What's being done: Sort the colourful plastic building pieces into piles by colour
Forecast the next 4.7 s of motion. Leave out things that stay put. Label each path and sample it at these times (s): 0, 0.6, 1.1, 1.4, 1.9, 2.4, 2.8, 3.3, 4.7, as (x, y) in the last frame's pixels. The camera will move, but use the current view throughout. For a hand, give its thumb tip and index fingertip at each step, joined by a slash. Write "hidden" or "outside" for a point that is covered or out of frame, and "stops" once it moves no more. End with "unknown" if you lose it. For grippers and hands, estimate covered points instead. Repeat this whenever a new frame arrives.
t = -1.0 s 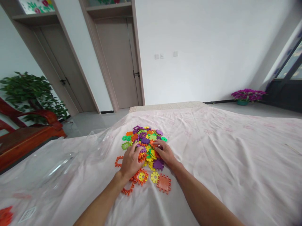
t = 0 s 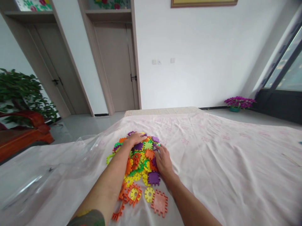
pile of colourful plastic building pieces: (141, 166) (137, 171) (139, 169) (137, 170) (135, 173) (136, 172) (137, 173) (136, 175) (134, 179)
left hand: (146, 138)/(144, 136) (140, 144)/(138, 145) (145, 138)/(141, 134) (142, 142)/(140, 142) (122, 160)/(123, 151) (127, 160)/(125, 153) (129, 150)/(134, 147) (121, 153)/(122, 149) (122, 150)/(124, 146)
right hand: (157, 151)/(155, 146) (156, 148)/(152, 149) (156, 149)/(152, 151) (156, 149)/(152, 150) (154, 151)/(155, 145) (147, 155)/(148, 147) (139, 147)/(140, 141) (141, 172)/(141, 145) (129, 150)/(135, 136)

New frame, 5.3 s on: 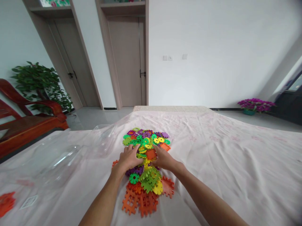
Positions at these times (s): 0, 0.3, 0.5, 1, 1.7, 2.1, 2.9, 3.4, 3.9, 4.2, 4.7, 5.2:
pile of colourful plastic building pieces: (146, 164) (146, 164) (146, 164) (144, 164) (145, 162) (145, 158) (143, 158) (143, 158) (143, 155) (143, 155) (142, 153) (142, 152)
left hand: (142, 160)/(140, 145) (144, 157)/(141, 144) (142, 152)/(141, 141) (136, 144)/(132, 138) unknown
right hand: (153, 166)/(151, 146) (146, 157)/(146, 143) (145, 153)/(145, 141) (148, 145)/(150, 130) (154, 181)/(147, 154) (148, 164)/(144, 151) (140, 166)/(142, 150) (148, 147)/(147, 148) (143, 208)/(135, 173) (140, 175)/(139, 167) (142, 185)/(138, 155) (146, 167)/(139, 162)

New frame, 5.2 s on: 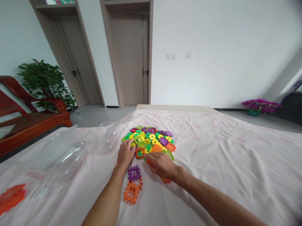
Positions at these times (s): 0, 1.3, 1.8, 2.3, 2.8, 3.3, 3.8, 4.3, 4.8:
pile of colourful plastic building pieces: (147, 149) (149, 149) (149, 147) (149, 146) (152, 149) (150, 155) (150, 158) (152, 161) (153, 163)
left hand: (133, 146)/(134, 140) (132, 146)/(134, 141) (136, 143)/(131, 138) (146, 148)/(138, 137) (157, 152)/(148, 135) (141, 147)/(142, 135) (145, 158)/(140, 143) (153, 148)/(142, 135) (152, 146)/(152, 136)
right hand: (151, 164)/(144, 159) (141, 187)/(137, 167) (162, 132)/(165, 127) (158, 136)/(160, 132) (154, 134)/(153, 139) (150, 144)/(147, 133) (166, 166)/(159, 144) (154, 151)/(151, 139) (164, 150)/(155, 140)

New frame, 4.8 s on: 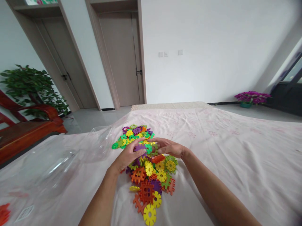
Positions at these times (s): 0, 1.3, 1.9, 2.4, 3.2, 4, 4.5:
left hand: (145, 149)/(145, 138) (141, 130)/(137, 130) (154, 142)/(149, 145) (159, 134)/(155, 131) (135, 138)/(130, 137) (141, 209)/(139, 157) (146, 184)/(145, 158)
right hand: (158, 153)/(149, 142) (166, 142)/(164, 144) (167, 141)/(165, 143) (168, 141)/(165, 143) (168, 141)/(165, 143) (168, 142)/(164, 138) (169, 188)/(157, 153)

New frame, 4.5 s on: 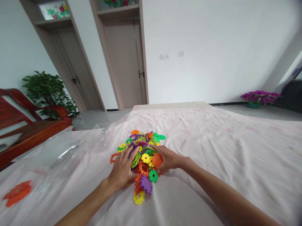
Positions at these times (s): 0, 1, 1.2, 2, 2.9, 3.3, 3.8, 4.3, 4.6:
pile of colourful plastic building pieces: (143, 158) (142, 148) (139, 152) (140, 153) (140, 146) (140, 149) (140, 149) (140, 146) (141, 144)
left hand: (138, 170)/(138, 148) (141, 182)/(147, 158) (141, 222)/(154, 192) (144, 189)/(151, 182) (140, 159)/(144, 147) (138, 138)/(140, 129) (133, 164)/(128, 142) (142, 149)/(138, 133) (143, 135)/(138, 122)
right hand: (158, 174)/(150, 145) (158, 161)/(155, 137) (161, 177)/(153, 145) (155, 177)/(151, 148) (149, 158)/(146, 145) (146, 138)/(146, 129) (155, 154)/(153, 133) (144, 152)/(143, 135) (146, 135)/(145, 128)

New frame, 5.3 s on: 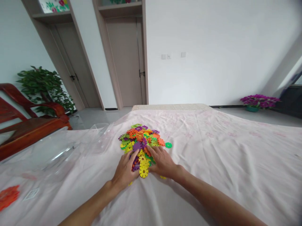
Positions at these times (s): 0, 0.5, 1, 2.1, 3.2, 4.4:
pile of colourful plastic building pieces: (142, 147) (142, 143) (144, 145) hidden (146, 157) (146, 158)
left hand: (139, 168)/(138, 149) (147, 139)/(144, 131) (141, 127)/(138, 127) unknown
right hand: (148, 170)/(146, 147) (149, 137)/(146, 137) (164, 143)/(163, 136) (161, 143)/(157, 141) (170, 137)/(165, 139) (162, 142)/(158, 139)

